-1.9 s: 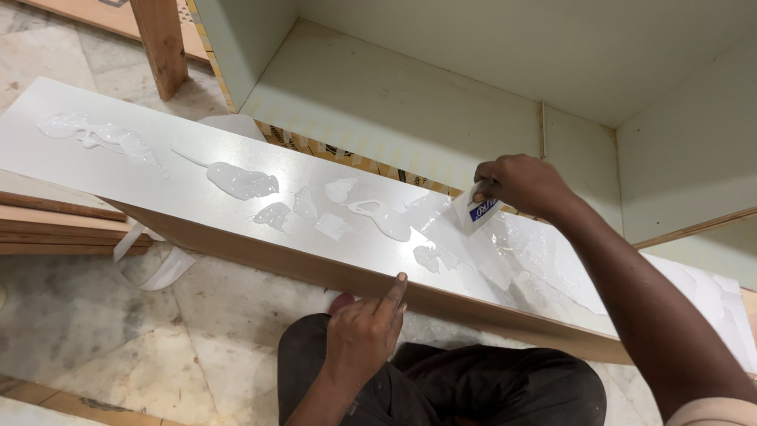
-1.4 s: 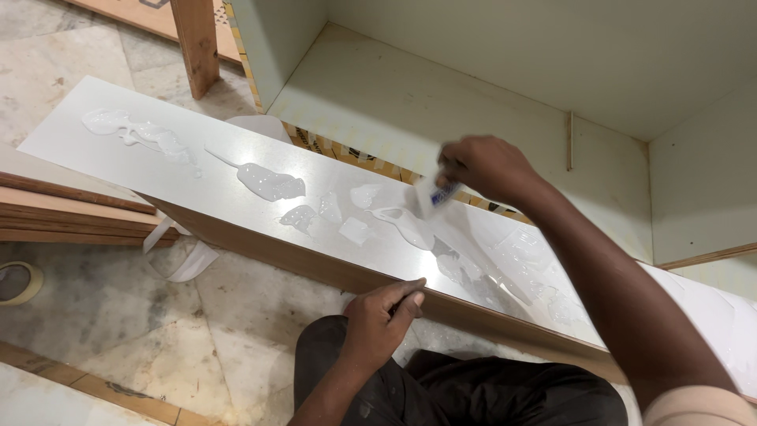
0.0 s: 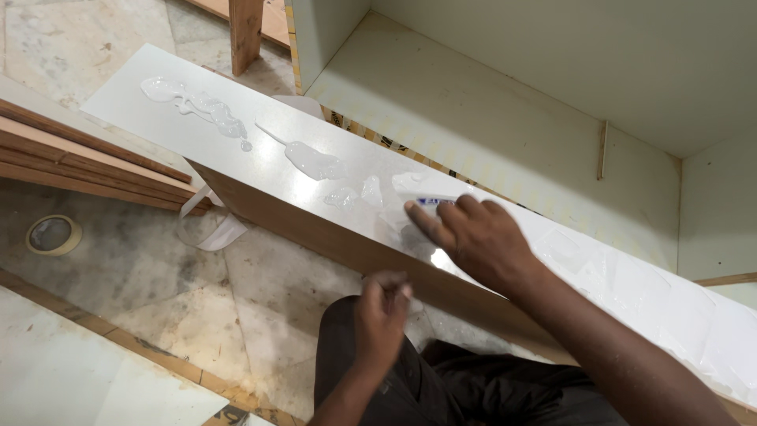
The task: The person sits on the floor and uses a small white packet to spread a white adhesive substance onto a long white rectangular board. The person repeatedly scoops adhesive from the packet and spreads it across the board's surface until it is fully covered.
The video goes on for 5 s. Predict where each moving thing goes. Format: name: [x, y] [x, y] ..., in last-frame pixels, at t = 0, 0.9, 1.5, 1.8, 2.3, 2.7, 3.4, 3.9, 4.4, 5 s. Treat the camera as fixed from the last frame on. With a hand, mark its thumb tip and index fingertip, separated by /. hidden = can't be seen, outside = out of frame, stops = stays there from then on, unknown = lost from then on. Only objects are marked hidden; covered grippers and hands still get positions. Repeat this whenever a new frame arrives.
white spreader card with blue logo: [428, 199] [586, 263] [536, 248] [520, 256] [560, 274] [631, 316] [644, 314] [688, 346] [738, 371] outside
left hand: [408, 288]/[406, 283] [405, 240]/[407, 250] [390, 231]/[392, 237] [386, 228]/[389, 237] [480, 277]/[493, 295] [494, 285]/[512, 306] [519, 302]/[531, 323] [520, 300]/[531, 323] [519, 302]/[533, 328] [527, 312]/[538, 337]
right hand: [449, 228]/[424, 207] [611, 282]/[614, 275] [564, 256]/[561, 250] [529, 280]/[526, 272] [564, 300]/[564, 286] [636, 339]/[636, 330] [651, 335]/[647, 331] [687, 367]/[690, 361] [743, 386]/[742, 387] outside

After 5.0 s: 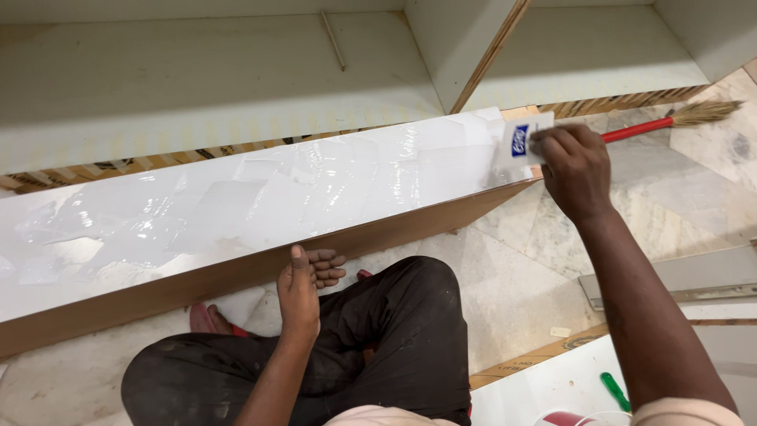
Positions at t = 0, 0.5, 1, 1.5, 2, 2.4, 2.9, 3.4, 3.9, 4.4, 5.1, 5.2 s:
white spreader card with blue logo: [522, 141] [540, 176] [487, 140] [523, 160] [573, 142] [564, 101] [530, 113] [526, 151] [520, 134] [567, 121] [599, 137] [621, 114]
left hand: [294, 249]/[333, 256] [309, 254]/[342, 264] [319, 262]/[350, 273] [339, 261]/[368, 275] [342, 265]/[369, 278] [338, 269]/[362, 284] [333, 253]/[362, 265] [328, 260]/[357, 274] [326, 268]/[354, 282] [330, 274]/[354, 289] stops
right hand: [535, 147]/[538, 151] [557, 182]/[550, 184] [499, 154]/[498, 151] [533, 173]/[534, 173] [584, 152]/[584, 156] [581, 95]/[584, 80] [543, 112]/[549, 108] [530, 141]/[540, 142] [525, 122]/[534, 127] [573, 111]/[585, 118] [612, 129]/[619, 139] [638, 108]/[634, 124]

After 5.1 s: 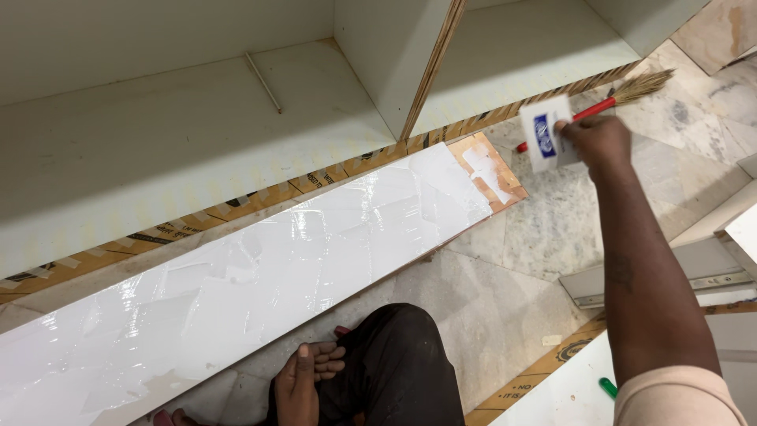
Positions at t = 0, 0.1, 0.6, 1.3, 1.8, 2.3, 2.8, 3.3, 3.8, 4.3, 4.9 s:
white spreader card with blue logo: [548, 134] [563, 113] [366, 166] [16, 284] outside outside outside outside outside outside [216, 184]
long white laminated board: [172, 319] [172, 319] [172, 319] [172, 319] [172, 319] [172, 319] [172, 319] [172, 319] outside [107, 315] [308, 197]
left hand: [302, 340]/[332, 348] [300, 339]/[330, 346] [203, 376]/[248, 358] outside outside outside outside outside outside outside [15, 389]/[36, 350]
right hand: [558, 125]/[567, 133] [579, 105]/[578, 120] [386, 165]/[389, 148] [12, 273]/outside outside outside outside outside outside [2, 304]/outside [229, 175]/[228, 162]

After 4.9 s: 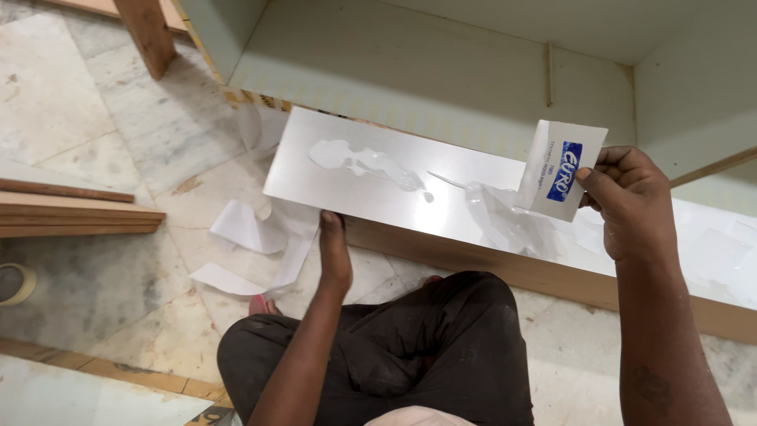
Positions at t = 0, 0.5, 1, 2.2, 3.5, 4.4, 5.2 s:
white spreader card with blue logo: [559, 170] [602, 198] [693, 216] outside outside [745, 318] outside
long white laminated board: [591, 225] [717, 267] [670, 264] stops
left hand: [325, 215]/[326, 196] [414, 242]/[398, 221] [484, 296]/[480, 273] [481, 265]/[492, 281] [492, 262]/[516, 287] [663, 386]/[674, 339] [625, 385]/[630, 344]
right hand: [582, 171]/[587, 160] [624, 201]/[635, 192] [699, 233]/[710, 220] outside outside outside outside

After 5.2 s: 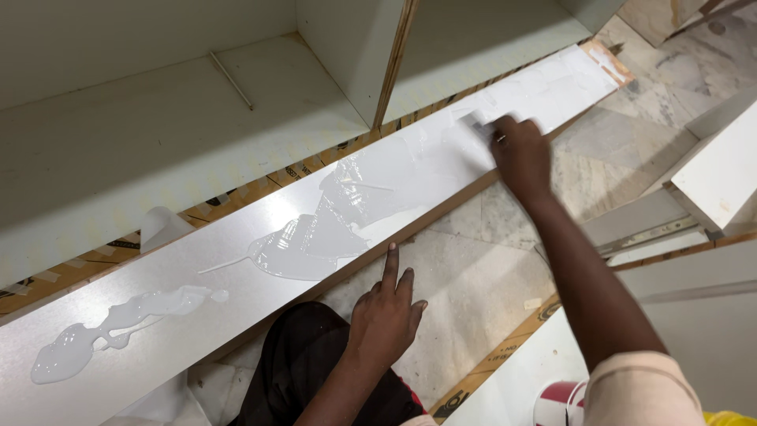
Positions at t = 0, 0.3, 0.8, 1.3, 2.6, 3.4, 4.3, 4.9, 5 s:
white spreader card with blue logo: [479, 127] [509, 94] [452, 78] [370, 166] [349, 180] [467, 168] [264, 227] [209, 260] [199, 309]
left hand: [423, 307]/[406, 273] [426, 309]/[409, 273] [425, 304]/[411, 272] [418, 312]/[405, 278] [367, 330]/[352, 304] [371, 337]/[358, 310] [316, 339]/[312, 319] [312, 350]/[305, 330] [317, 353]/[309, 333]
right hand: [495, 138]/[496, 128] [515, 100]/[519, 98] [460, 83]/[462, 77] [382, 192]/[374, 170] [372, 201]/[368, 194] [475, 180]/[479, 171] [271, 222]/[276, 218] [245, 270]/[244, 270] [229, 328]/[227, 326]

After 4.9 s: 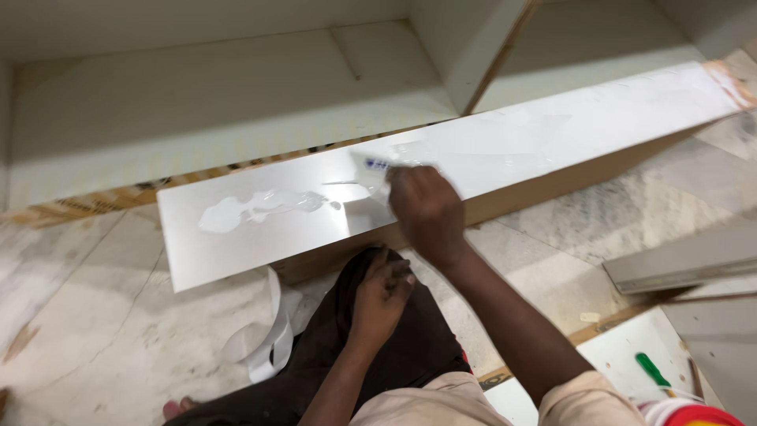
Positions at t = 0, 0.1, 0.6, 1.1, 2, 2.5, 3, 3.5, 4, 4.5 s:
white spreader card with blue logo: [373, 166] [351, 205] [328, 250] [450, 215] [570, 189] [568, 189] [575, 190] [511, 189] [337, 167] [185, 204]
left hand: [408, 279]/[401, 264] [407, 287]/[400, 270] [393, 285]/[378, 263] [390, 276]/[385, 261] [409, 288]/[405, 276] [413, 289]/[408, 277] [413, 291]/[409, 280] [384, 279]/[380, 265] [238, 287]/[222, 271] [197, 290]/[188, 264]
right hand: [395, 182]/[397, 180] [368, 228]/[368, 224] [355, 258]/[359, 252] [468, 221]/[467, 209] [574, 199]/[582, 194] [573, 199]/[579, 192] [580, 199]/[589, 193] [527, 189]/[532, 180] [346, 175]/[351, 156] [207, 204]/[203, 190]

